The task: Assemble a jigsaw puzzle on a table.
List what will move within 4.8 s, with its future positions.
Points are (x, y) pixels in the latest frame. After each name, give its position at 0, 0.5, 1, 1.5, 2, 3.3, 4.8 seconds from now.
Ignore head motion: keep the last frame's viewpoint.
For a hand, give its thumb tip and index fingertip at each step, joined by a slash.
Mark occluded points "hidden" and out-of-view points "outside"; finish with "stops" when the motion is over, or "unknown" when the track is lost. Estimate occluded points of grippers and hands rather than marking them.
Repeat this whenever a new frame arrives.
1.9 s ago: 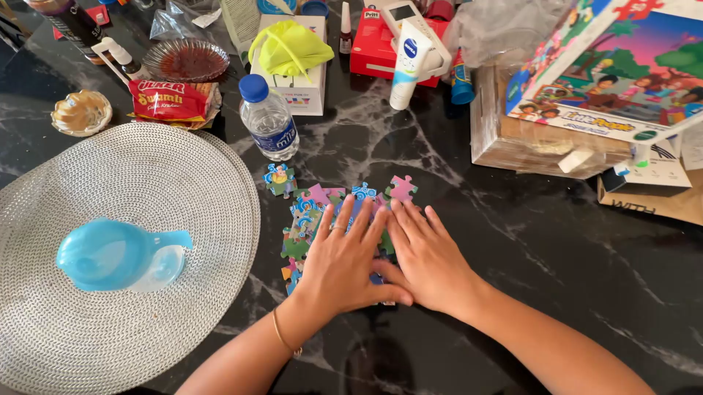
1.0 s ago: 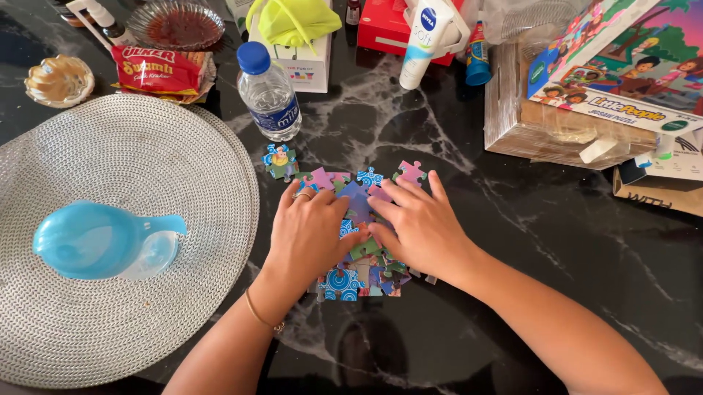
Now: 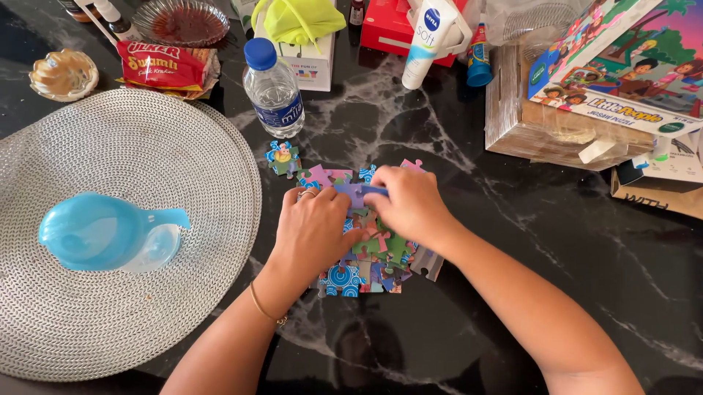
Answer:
blue corner puzzle piece: (373, 193) (481, 266) (476, 275) (480, 278) (484, 281) hidden hidden
gray puzzle piece: (426, 263) (426, 263) (426, 263) (426, 263) (424, 257) (529, 299) (507, 287)
purple-blue corner puzzle piece: hidden (438, 252) (438, 252) (438, 252) hidden hidden (557, 315)
yellow and red puzzle piece: hidden (441, 238) (441, 238) (441, 238) (435, 235) (542, 287) (545, 286)
left hand: (363, 235)/(339, 213) (396, 256)/(379, 228) (471, 346)/(473, 296) (418, 281)/(418, 240) (420, 281)/(415, 242) (537, 324)/(545, 282) (528, 300)/(527, 281)
right hand: (367, 200)/(378, 191) (472, 274)/(476, 257) (474, 287)/(485, 279) (448, 276)/(448, 233) (436, 266)/(437, 219) (550, 313)/(553, 295) (568, 314)/(565, 314)

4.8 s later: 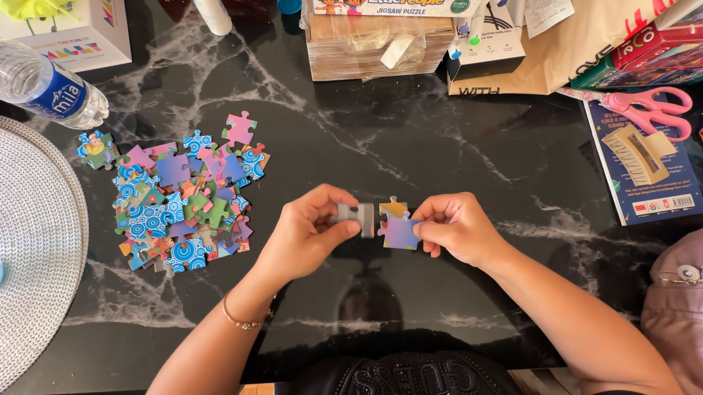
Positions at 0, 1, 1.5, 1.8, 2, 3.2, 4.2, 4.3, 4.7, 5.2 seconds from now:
gray puzzle piece: (357, 219) (357, 247) stops
purple-blue corner puzzle piece: (400, 233) (398, 255) (396, 251) (396, 245) stops
purple and orange edge puzzle piece: hidden hidden hidden hidden hidden hidden hidden hidden (143, 212) (160, 237)
pile of colorful puzzle pieces: (182, 204) (182, 204) (182, 204) (182, 204) (182, 204) (182, 204) (182, 204) (182, 204) (182, 204) (166, 201)
left hand: (356, 226)/(354, 208) (341, 266)/(355, 200) (356, 267)/(343, 200) (366, 263)/(346, 202) (366, 267)/(344, 204) (151, 226)/(147, 198) (150, 203)/(150, 190) (142, 202)/(141, 180) (137, 196)/(137, 192) (143, 207)/(109, 166)
right hand: (417, 228)/(415, 229) (403, 272)/(397, 239) (405, 268)/(391, 235) (406, 269)/(389, 237) (400, 271)/(382, 231) (190, 216)/(178, 197) (197, 183)/(188, 177) (194, 185)/(179, 174) (217, 155)/(200, 140) (181, 189)/(164, 154)

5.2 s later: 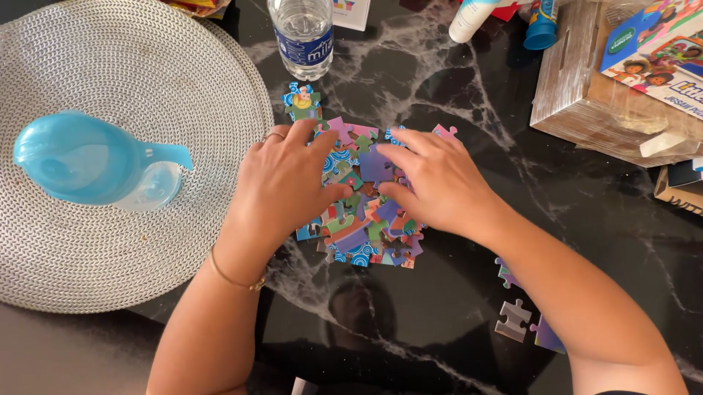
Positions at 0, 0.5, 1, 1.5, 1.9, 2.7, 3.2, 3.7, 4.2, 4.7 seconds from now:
purple and orange edge puzzle piece: (349, 236) (339, 272) (339, 291) stops
plain blue-violet puzzle piece: (375, 165) (385, 195) (395, 226) (386, 245) stops
pile of colorful puzzle pieces: (365, 197) (371, 213) (378, 217) (377, 222) (371, 222) stops
left hand: (345, 196)/(328, 138) (369, 258)/(379, 172) (359, 214)/(357, 194) (350, 182)/(324, 153) (346, 187)/(323, 149) (360, 194)/(368, 192) (334, 214)/(354, 217) (295, 153)/(306, 158) (300, 141)/(300, 141) (311, 136)/(296, 117)
right hand: (385, 192)/(383, 148) (384, 256)/(388, 177) (391, 279)/(405, 199) (389, 156)/(397, 110) (389, 165)/(396, 130) (417, 229)/(411, 219) (410, 254)/(409, 246) (382, 216)/(382, 203) (347, 204)/(345, 148) (369, 239)/(368, 186)

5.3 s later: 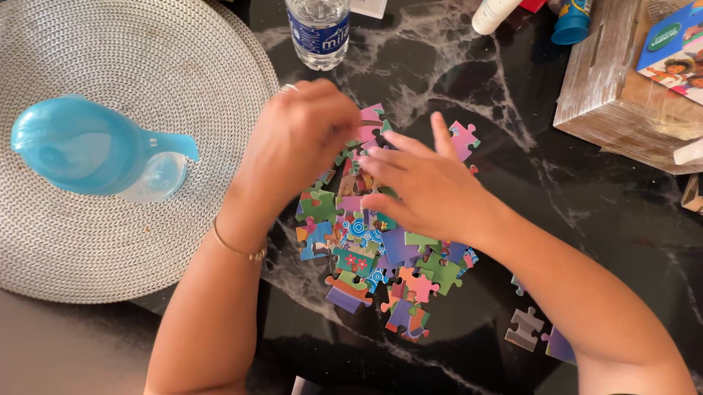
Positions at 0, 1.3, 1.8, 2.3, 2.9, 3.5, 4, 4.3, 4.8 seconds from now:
teal-striped puzzle piece: hidden (523, 229) (575, 275) (600, 311) (573, 242) (571, 237) stops
pink puzzle piece with branch: (371, 116) (371, 116) (371, 116) (371, 116) (371, 116) (371, 116) (371, 116) (371, 116) (356, 120)
green puzzle piece with tree trunk: (335, 130) (335, 130) (335, 130) (335, 130) (335, 130) (335, 130) (335, 130) (335, 130) (408, 179)
left hand: (347, 130)/(347, 125) (411, 242)/(419, 231) (547, 332)/(568, 314) outside/(611, 334) (573, 368)/(603, 301) (558, 344)/(574, 271) (441, 281)/(443, 231) (374, 197)/(372, 184) (352, 138)/(338, 110)
right hand: (368, 209)/(367, 164) (548, 230)/(543, 209) (615, 270)/(601, 255) (634, 310)/(615, 294) (588, 261)/(590, 234) (571, 245)/(563, 220) (450, 217)/(437, 194) (407, 187)/(377, 151) (368, 142)/(347, 91)

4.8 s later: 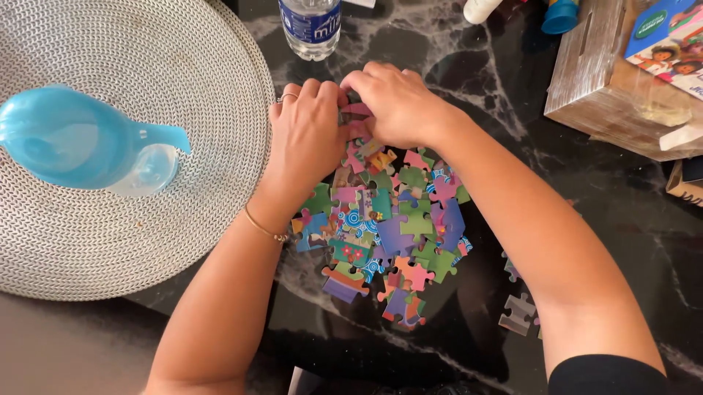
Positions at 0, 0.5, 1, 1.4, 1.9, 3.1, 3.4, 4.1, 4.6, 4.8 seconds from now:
teal-striped puzzle piece: (567, 223) (567, 223) (567, 223) (567, 223) hidden (610, 248) (638, 277) hidden hidden hidden
pink puzzle piece with branch: (355, 112) (494, 161) (666, 278) (647, 286) (588, 237) (601, 296) (612, 283) (633, 274) (587, 265) (588, 264)
green puzzle piece with tree trunk: (407, 175) (499, 236) (617, 313) (590, 289) (564, 264) (574, 327) (583, 312) (574, 329) (586, 339) (586, 339)
left hand: (351, 131)/(336, 102) (471, 169)/(465, 161) (642, 288)/(639, 268) (635, 299)/(637, 274) (574, 254)/(593, 216) (576, 302)/(580, 266) (587, 292)/(592, 259) (579, 313)/(587, 291) (534, 292)/(552, 253) (525, 291)/(542, 256)
right hand: (367, 134)/(344, 83) (488, 164)/(473, 126) (658, 311)/(650, 272) (626, 304)/(619, 293) (568, 256)/(578, 217) (588, 302)/(579, 258) (618, 323)/(609, 281) (640, 280)/(632, 272) (589, 271)/(584, 254) (584, 269)/(586, 247)

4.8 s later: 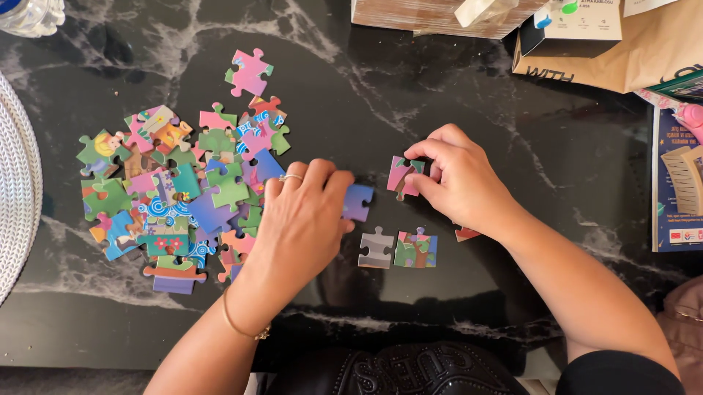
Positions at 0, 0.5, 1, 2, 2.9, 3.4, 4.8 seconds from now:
blue corner puzzle piece: (356, 202) (364, 158) (374, 159) (377, 167) (380, 169) (380, 169) (389, 192)
pink puzzle piece with branch: (405, 177) (403, 182) (411, 187) (408, 199) (372, 206) (373, 201) (383, 230)
green puzzle piece with tree trunk: (415, 250) (415, 250) (415, 250) (415, 250) (415, 250) (415, 250) (348, 176)
left hand: (345, 223)/(345, 182) (359, 186)/(359, 156) (355, 183)/(361, 162) (339, 175)/(364, 154) (360, 182)/(363, 174) (351, 178)/(362, 161) (337, 187)/(330, 176)
right hand: (409, 183)/(408, 159) (408, 206)/(413, 163) (419, 208)/(423, 172) (416, 218)/(425, 182) (382, 221)/(386, 198) (431, 213)/(425, 185) (381, 216)/(395, 179)

